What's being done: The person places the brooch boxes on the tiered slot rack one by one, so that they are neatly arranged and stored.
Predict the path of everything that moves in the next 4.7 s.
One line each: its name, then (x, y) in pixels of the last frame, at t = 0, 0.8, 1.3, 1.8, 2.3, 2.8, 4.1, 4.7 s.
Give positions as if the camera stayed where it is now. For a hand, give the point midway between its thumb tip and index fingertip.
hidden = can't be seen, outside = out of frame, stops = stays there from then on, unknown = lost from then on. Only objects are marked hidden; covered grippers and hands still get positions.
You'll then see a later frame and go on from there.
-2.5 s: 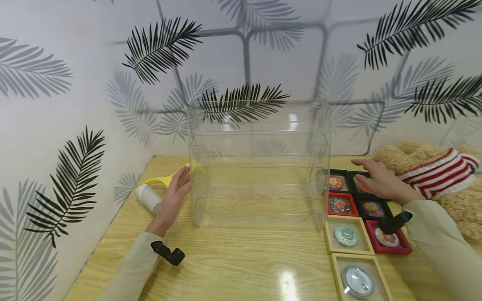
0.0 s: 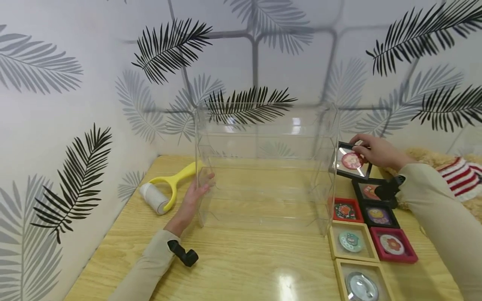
black frame box with red star brooch: (351, 161) (359, 107) (292, 84) (247, 93) (239, 108) (239, 113) stops
right hand: (344, 147) (354, 90) (293, 67) (245, 80) (235, 99) (236, 105) (324, 101) (357, 137)

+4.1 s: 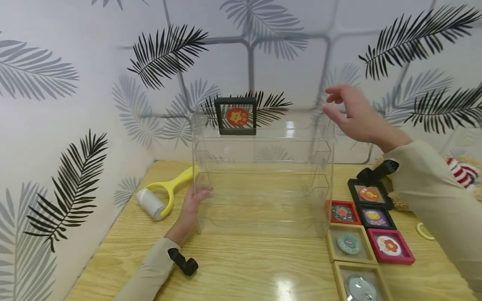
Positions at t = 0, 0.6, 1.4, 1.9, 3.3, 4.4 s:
black frame box with orange brooch: (369, 194) (369, 194) (369, 194) hidden (360, 167) (359, 87)
right hand: (318, 105) (351, 139) (356, 172) unknown

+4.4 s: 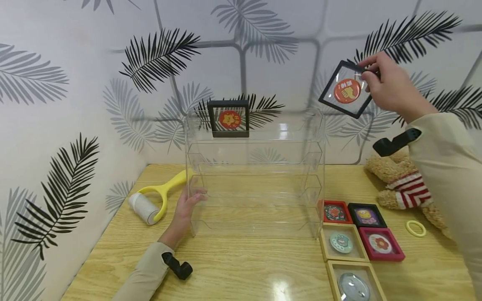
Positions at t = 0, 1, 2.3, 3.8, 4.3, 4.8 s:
black frame box with orange brooch: (347, 89) (291, 94) (279, 119) stops
right hand: (353, 76) (295, 80) (281, 107) (327, 163) (325, 191) (326, 200)

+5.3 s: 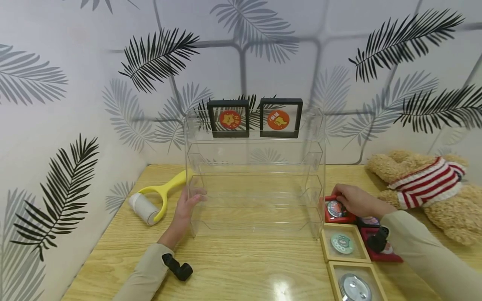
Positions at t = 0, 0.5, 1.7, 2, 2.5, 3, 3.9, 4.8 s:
small red box with dark brooch: (337, 209) (342, 195) (357, 121) (346, 104) (293, 112) (251, 132) (225, 157) (225, 158)
right hand: (327, 194) (333, 180) (357, 110) (348, 94) (294, 103) (255, 126) (230, 151) (227, 152)

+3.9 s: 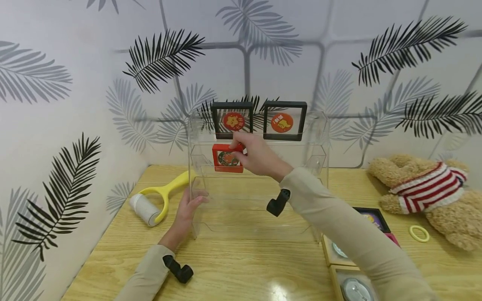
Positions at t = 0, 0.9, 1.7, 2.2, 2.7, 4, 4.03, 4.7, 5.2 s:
small black box with purple and yellow brooch: (371, 220) (371, 220) (371, 220) (371, 220) (371, 220) (369, 219) (369, 219) (369, 208) (371, 180)
right hand: (233, 153) (231, 153) (268, 151) (317, 150) (336, 174) (350, 203) (350, 203) (354, 191) (365, 163)

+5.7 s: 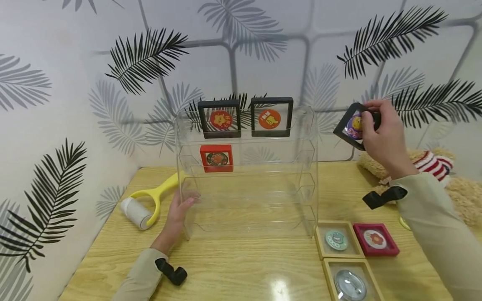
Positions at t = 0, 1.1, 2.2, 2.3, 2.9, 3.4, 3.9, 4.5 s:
small black box with purple and yellow brooch: (357, 126) (275, 136) (271, 157) stops
right hand: (355, 112) (269, 133) (268, 151) (268, 151) (296, 156) (320, 177) (328, 204) (330, 218)

